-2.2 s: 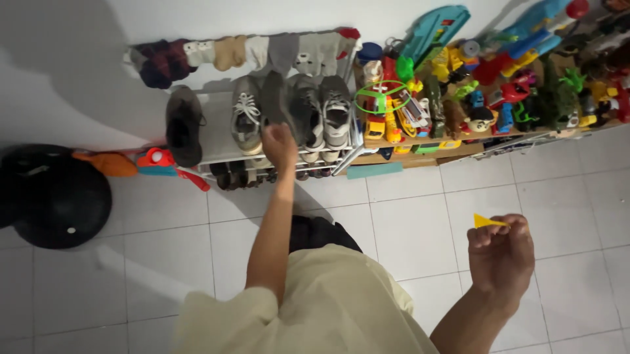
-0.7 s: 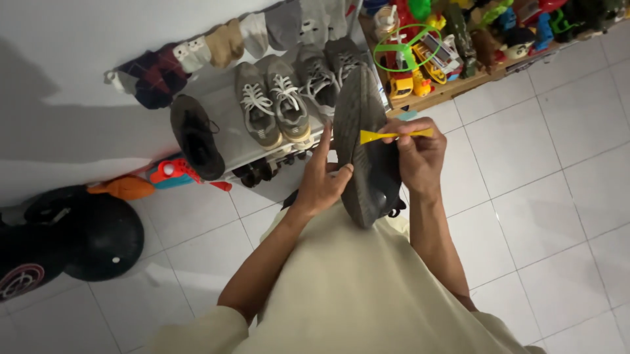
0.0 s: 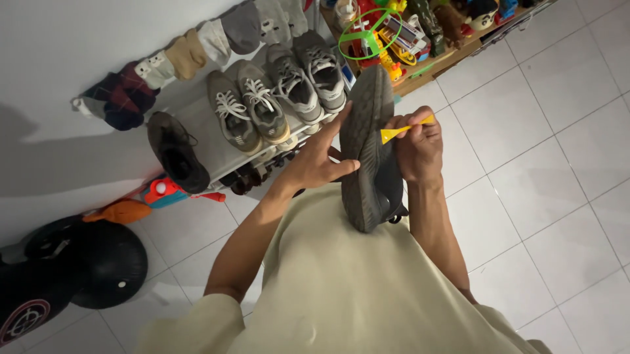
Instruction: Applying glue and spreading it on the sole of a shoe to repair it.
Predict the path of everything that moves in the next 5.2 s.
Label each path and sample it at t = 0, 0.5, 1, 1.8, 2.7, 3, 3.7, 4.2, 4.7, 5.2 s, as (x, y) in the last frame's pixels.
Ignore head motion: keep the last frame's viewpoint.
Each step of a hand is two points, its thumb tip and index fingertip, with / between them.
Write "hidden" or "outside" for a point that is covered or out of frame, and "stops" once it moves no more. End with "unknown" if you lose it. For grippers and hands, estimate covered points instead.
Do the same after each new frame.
yellow plastic glue spatula: (408, 128) (417, 156) (401, 171) (392, 173) (386, 173) (385, 173) (392, 168) (388, 175) (386, 179) (385, 181)
left hand: (357, 165)/(345, 99) (354, 172)/(351, 104) (357, 172)/(351, 105) (357, 173)/(354, 105) (357, 174)/(350, 108) (357, 174)/(349, 108) (354, 153)/(347, 125) (359, 156)/(343, 131) stops
right hand: (417, 129)/(410, 126) (424, 156)/(422, 153) (402, 171)/(402, 166) (390, 171)/(395, 166) (376, 170)/(382, 165) (375, 170)/(381, 164) (386, 165)/(390, 161) (382, 170)/(386, 168) (380, 176)/(383, 174) (381, 180)/(384, 176)

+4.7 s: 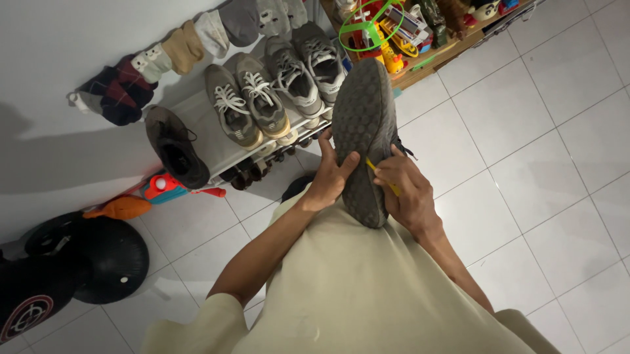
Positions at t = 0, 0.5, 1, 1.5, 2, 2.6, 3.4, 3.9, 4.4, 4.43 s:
dark grey and black sneaker: (364, 143) (363, 143) (366, 144) (375, 147) (374, 134) (396, 100) (397, 107) (387, 102) (372, 95) (372, 95)
yellow plastic glue spatula: (383, 176) (382, 178) (383, 174) (489, 178) (508, 153) (543, 153) (542, 155) (566, 153) (545, 139) (540, 140)
left hand: (358, 152)/(341, 126) (357, 151)/(340, 128) (365, 159)/(339, 127) (357, 158)/(343, 130) (339, 138)/(367, 116) (356, 127)/(372, 76) (370, 119)/(381, 82) (364, 123)/(370, 80) (370, 128)/(371, 90) (371, 127)/(369, 90)
right hand: (378, 173)/(381, 171) (378, 177)/(381, 172) (383, 176)/(381, 168) (476, 187)/(469, 182) (534, 166)/(521, 156) (570, 166)/(553, 158) (566, 165)/(549, 161) (591, 162)/(567, 160) (596, 137)/(570, 144) (586, 138)/(565, 141)

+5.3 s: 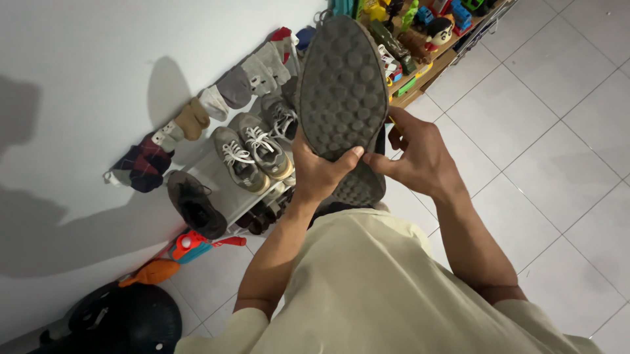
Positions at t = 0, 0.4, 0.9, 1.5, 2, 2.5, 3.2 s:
dark grey and black sneaker: (345, 111) (348, 114) (347, 117) (356, 120) (350, 120) (349, 116) (317, 86)
yellow plastic glue spatula: (392, 122) (393, 129) (391, 132) (402, 125) (463, 127) (513, 147) (445, 101)
left hand: (357, 148)/(335, 108) (361, 151)/(347, 116) (362, 149)/(356, 126) (366, 154)/(363, 131) (348, 144)/(349, 114) (349, 146)/(348, 112) (336, 133)/(309, 90)
right hand: (370, 161)/(378, 112) (369, 158)/(377, 132) (374, 158)/(384, 129) (380, 145)/(384, 129) (460, 111)/(430, 115) (546, 136)/(513, 139) (414, 147)/(451, 94)

